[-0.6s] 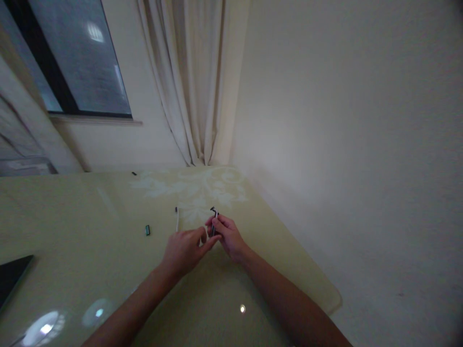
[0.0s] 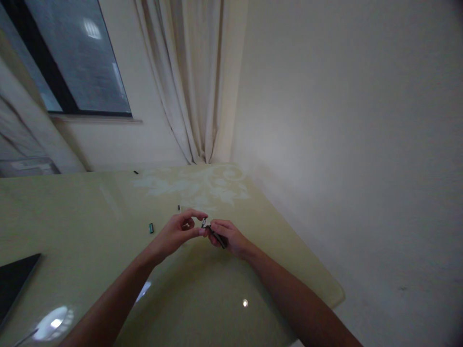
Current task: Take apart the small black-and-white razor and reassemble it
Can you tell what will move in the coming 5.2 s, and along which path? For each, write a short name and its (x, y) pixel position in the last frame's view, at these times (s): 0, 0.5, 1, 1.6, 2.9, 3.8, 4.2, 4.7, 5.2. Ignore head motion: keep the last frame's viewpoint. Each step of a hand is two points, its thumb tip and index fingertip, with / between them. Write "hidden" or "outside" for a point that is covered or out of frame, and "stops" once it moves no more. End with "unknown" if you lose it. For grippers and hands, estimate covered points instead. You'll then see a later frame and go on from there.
black-and-silver razor handle: (217, 236) (227, 220) (261, 202) (253, 204) (228, 223) (232, 229) (226, 225) stops
black-and-green razor cartridge: (204, 223) (205, 216) (245, 209) hidden (248, 209) stops
black-and-green razor cartridge: (151, 228) (151, 228) (151, 228) (151, 228) (209, 224) (214, 222) (210, 219) stops
left hand: (206, 229)/(206, 218) (206, 222)/(205, 211) (247, 212)/(245, 207) (208, 220)/(208, 224) (210, 230)/(213, 215) (213, 220)/(211, 232) (212, 223)/(214, 215) (211, 225)/(212, 211) (212, 225)/(213, 212)
right hand: (212, 223)/(207, 235) (227, 206)/(217, 216) (268, 188)/(259, 192) (255, 192)/(248, 193) (214, 221)/(211, 223) (216, 225)/(213, 221) (215, 228)/(216, 215) (217, 224)/(214, 221) (217, 225)/(212, 221)

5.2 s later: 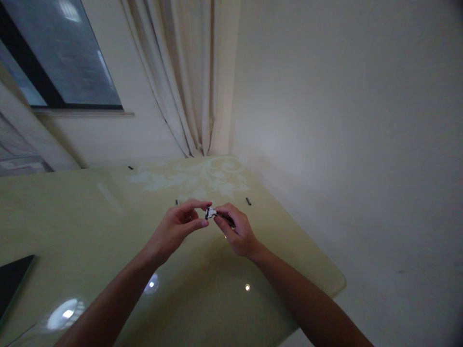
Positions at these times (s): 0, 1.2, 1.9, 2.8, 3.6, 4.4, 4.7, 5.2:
black-and-silver razor handle: (225, 218) (224, 220) (226, 216) (261, 197) (259, 203) stops
black-and-green razor cartridge: (248, 201) (248, 201) (248, 201) (248, 201) (247, 201) (210, 214) (214, 217) (220, 225)
black-and-green razor cartridge: (207, 213) (209, 215) (208, 209) (254, 190) hidden (250, 192) stops
white toothbrush with dark bristles: (177, 202) (177, 202) (177, 202) (187, 213) (262, 192) (231, 218) stops
left hand: (210, 220)/(211, 206) (213, 222)/(213, 208) (208, 217)/(212, 203) (187, 222)/(179, 232) (248, 204)/(244, 198) (213, 221)/(206, 209) (217, 222)/(211, 210) (218, 228)/(216, 224)
right hand: (216, 219)/(211, 215) (217, 220)/(208, 215) (216, 218)/(214, 214) (256, 195)/(254, 198) (260, 181)/(252, 192) (215, 210)/(215, 216) (217, 213)/(218, 218) (218, 216)/(221, 220)

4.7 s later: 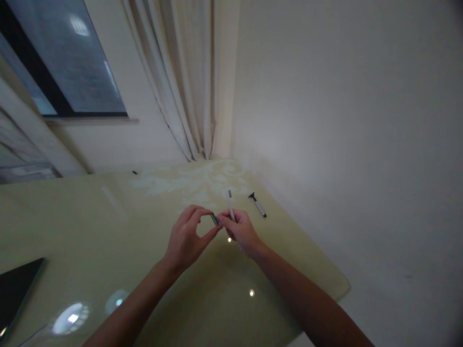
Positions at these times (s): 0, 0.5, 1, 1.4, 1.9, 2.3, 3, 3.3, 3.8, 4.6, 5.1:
black-and-green razor cartridge: (215, 220) (221, 228) (217, 230) (206, 215) (203, 211) (202, 210) (207, 212) (206, 211) (206, 211) (204, 216) (204, 218)
white toothbrush with dark bristles: (234, 221) (234, 222) (232, 222) (228, 217) (221, 220) (221, 221) (223, 218) (223, 217) (218, 224) stops
left hand: (218, 225)/(213, 213) (219, 231)/(217, 227) (217, 232)/(221, 219) (205, 221)/(207, 208) (204, 217)/(205, 206) (204, 216)/(205, 205) (206, 217)/(207, 207) (207, 217)/(207, 208) (207, 216)/(207, 207) (206, 219)/(207, 210) (206, 222)/(207, 213)
right hand: (218, 216)/(219, 221) (219, 219)/(222, 223) (216, 220)/(213, 224) (220, 216)/(213, 207) (218, 222)/(212, 206) (216, 223)/(209, 212) (216, 220)/(211, 217) (216, 220)/(211, 218) (217, 221)/(211, 219) (215, 222)/(212, 223) (214, 223)/(213, 225)

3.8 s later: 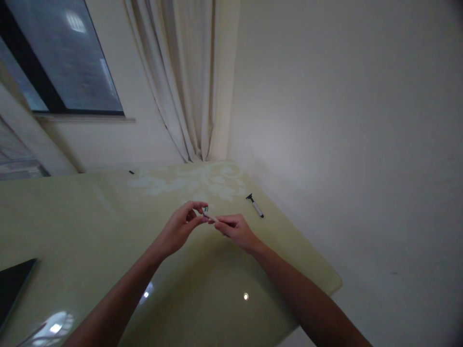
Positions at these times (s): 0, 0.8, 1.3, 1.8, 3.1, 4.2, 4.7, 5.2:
black-and-green razor cartridge: (206, 211) (204, 215) (203, 218) (198, 209) (196, 207) (238, 206) (240, 208) (220, 209)
white toothbrush with dark bristles: (220, 223) (220, 222) (218, 228) (216, 222) (214, 217) (267, 202) stops
left hand: (207, 216)/(207, 207) (206, 219)/(207, 211) (205, 222)/(206, 213) (200, 212)/(200, 205) (198, 208)/(197, 202) (241, 208)/(238, 203) (242, 211)/(237, 204) (221, 212)/(219, 206)
right hand: (217, 220)/(210, 219) (215, 222)/(211, 223) (213, 223)/(211, 225) (211, 212)/(208, 209) (206, 209)/(203, 207) (261, 200)/(259, 202) (261, 197)/(260, 198) (254, 201)/(256, 204)

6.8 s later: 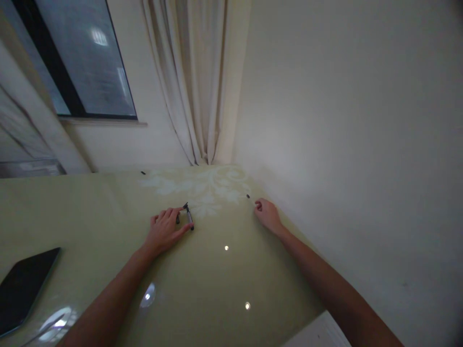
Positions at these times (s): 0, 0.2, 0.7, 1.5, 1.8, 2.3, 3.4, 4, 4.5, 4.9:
black-and-silver razor handle: (190, 218) (190, 218) (190, 218) (188, 216) (195, 207) (218, 216) (243, 203) (259, 200) (244, 203) (230, 214)
black-and-green razor cartridge: (178, 220) (178, 220) (178, 220) (178, 220) (178, 220) (178, 220) (178, 220) (178, 220) (178, 220) (205, 213)
black-and-green razor cartridge: (185, 205) (185, 205) (185, 205) (184, 204) (194, 193) (213, 213) (213, 217) (241, 209) (243, 207) (245, 206)
white toothbrush with dark bristles: (255, 205) (218, 207) (203, 207) (216, 203) stops
left hand: (191, 222)/(184, 210) (191, 226)/(185, 208) (191, 229)/(189, 214) (196, 221)/(186, 232) (199, 217)/(191, 228) (212, 220)/(210, 203) (215, 223)/(214, 211) (243, 215)/(241, 207) (175, 226)/(173, 214) (202, 220)/(202, 211)
right hand: (257, 208)/(254, 204) (218, 212)/(215, 207) (199, 217)/(197, 212) (215, 222)/(213, 221) (214, 215)/(212, 217) (218, 217)/(213, 227) (250, 191)/(242, 211) (266, 185)/(259, 202) (248, 189)/(243, 209) (220, 214)/(218, 220)

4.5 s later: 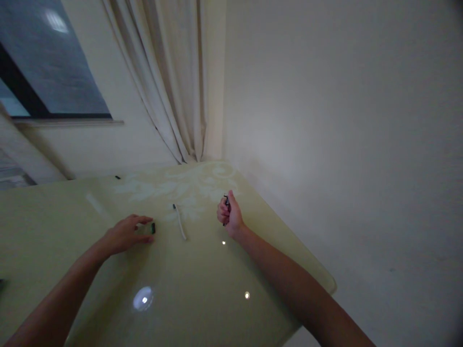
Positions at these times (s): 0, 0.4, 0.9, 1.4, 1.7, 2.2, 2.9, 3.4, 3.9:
black-and-silver razor handle: (227, 203) (211, 218) (212, 218) (210, 229) (205, 222) (206, 225) (203, 223) (205, 221) (198, 224)
black-and-green razor cartridge: (153, 227) (182, 220) (197, 224) (197, 230) (190, 220) stops
left hand: (154, 234)/(153, 221) (180, 228)/(182, 216) (194, 226)/(196, 213) (197, 231)/(199, 233) (191, 228)/(195, 214) (192, 229)/(195, 214) (195, 228)/(197, 215) (193, 224)/(194, 213) (189, 227)/(191, 215)
right hand: (230, 188)/(227, 209) (198, 219)/(199, 225) (197, 227)/(200, 227) (194, 238)/(196, 230) (200, 225)/(198, 231) (199, 227)/(197, 233) (198, 225)/(201, 238) (198, 224)/(197, 231) (193, 230)/(198, 234)

